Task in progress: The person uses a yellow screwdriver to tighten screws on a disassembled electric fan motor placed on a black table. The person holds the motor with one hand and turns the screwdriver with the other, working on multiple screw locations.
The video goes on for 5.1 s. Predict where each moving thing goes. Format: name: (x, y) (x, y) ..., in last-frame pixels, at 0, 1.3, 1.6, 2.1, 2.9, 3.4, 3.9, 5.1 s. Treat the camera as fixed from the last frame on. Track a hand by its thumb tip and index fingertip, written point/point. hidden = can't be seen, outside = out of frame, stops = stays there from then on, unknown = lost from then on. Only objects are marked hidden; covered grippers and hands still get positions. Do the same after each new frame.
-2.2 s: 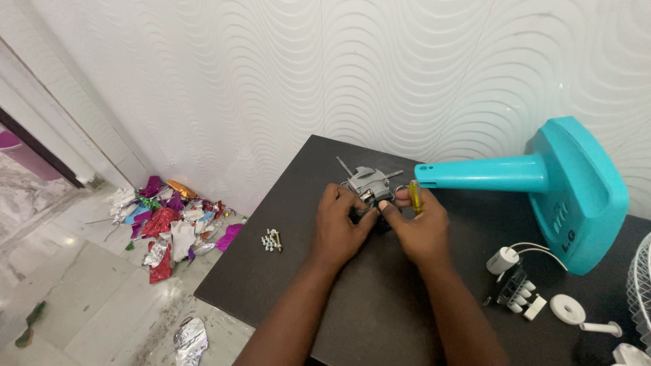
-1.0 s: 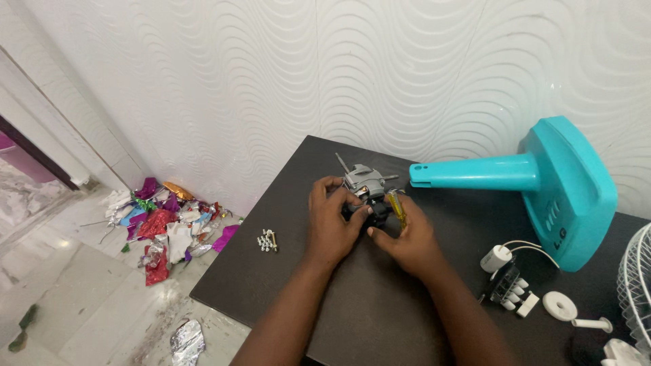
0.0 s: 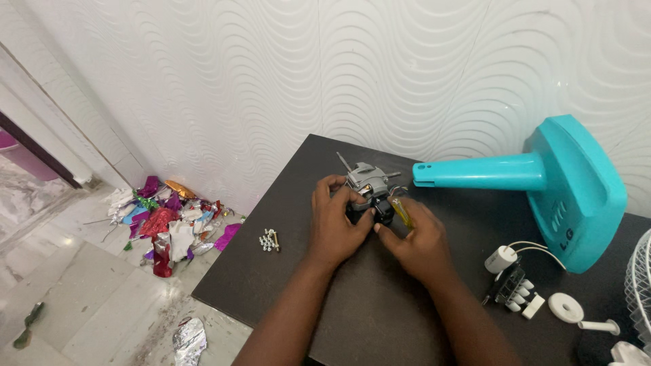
yellow screwdriver: (402, 212) (434, 192) (424, 202) (404, 211) (401, 212) (403, 206) stops
grey fan motor with black gearbox: (370, 189) (359, 184) (358, 185) (355, 180) stops
left hand: (371, 214)/(360, 203) (367, 203)/(352, 196) (368, 208)/(353, 206) (362, 201)/(350, 198) stops
right hand: (379, 228)/(394, 198) (424, 193)/(421, 196) (421, 201)/(428, 195) (403, 213)/(408, 206) (399, 214)/(406, 206) (405, 211)/(420, 196) (411, 202)/(421, 203) (408, 206)/(419, 197)

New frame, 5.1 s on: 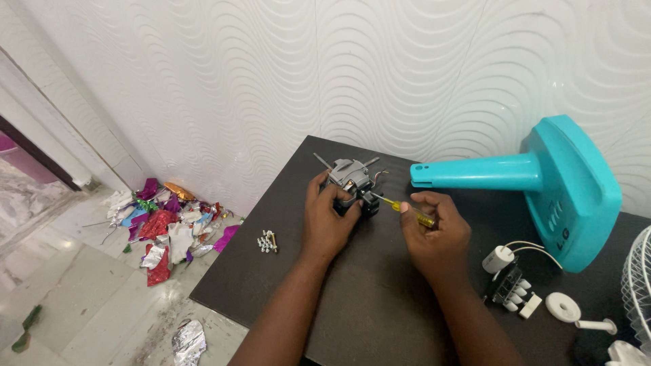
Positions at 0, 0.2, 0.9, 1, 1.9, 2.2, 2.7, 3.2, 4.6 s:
right hand: (403, 206)/(414, 197) (402, 215)/(411, 199) (401, 219)/(406, 203) (396, 211)/(407, 199) (410, 200)/(421, 203) (410, 200)/(420, 203) (424, 193)/(426, 202) (415, 196)/(423, 198) (396, 216)/(405, 208)

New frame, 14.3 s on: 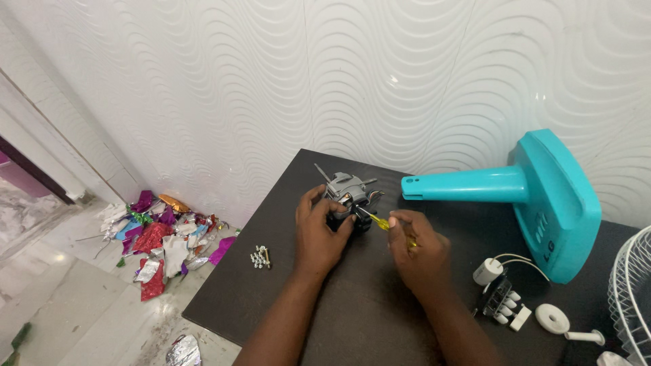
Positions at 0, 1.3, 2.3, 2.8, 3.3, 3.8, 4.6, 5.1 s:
right hand: (390, 221)/(394, 213) (389, 233)/(395, 226) (385, 229)/(394, 223) (388, 226)/(401, 215) (389, 229)/(396, 220) (386, 236)/(390, 224) (382, 235)/(390, 225) (390, 222)/(404, 217)

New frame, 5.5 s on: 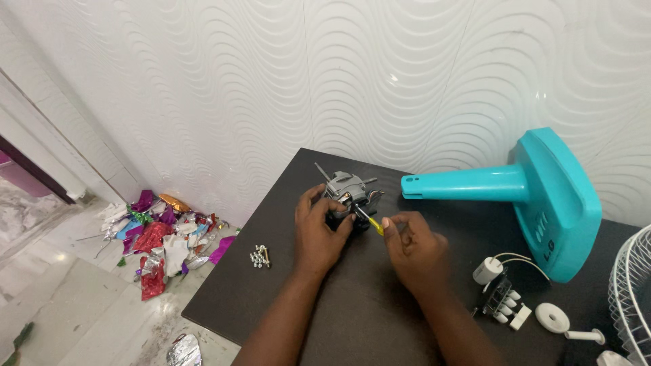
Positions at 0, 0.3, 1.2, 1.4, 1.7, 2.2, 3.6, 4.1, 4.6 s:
yellow screwdriver: (379, 228) (375, 235) (363, 250) (360, 252) (359, 252) (359, 253) (402, 280) stops
left hand: (352, 219)/(340, 212) (354, 218)/(341, 209) (284, 230)/(282, 211) (257, 236)/(249, 220) (252, 242)/(251, 235) (260, 241)/(259, 237) (369, 218)/(371, 214) (370, 217)/(372, 213) (374, 232)/(349, 202)
right hand: (384, 222)/(393, 222) (378, 224)/(386, 226) (361, 239)/(373, 242) (359, 243)/(372, 246) (356, 244)/(369, 246) (356, 246)/(370, 248) (383, 218)/(376, 219) (379, 221)/(376, 230) (388, 222)/(388, 220)

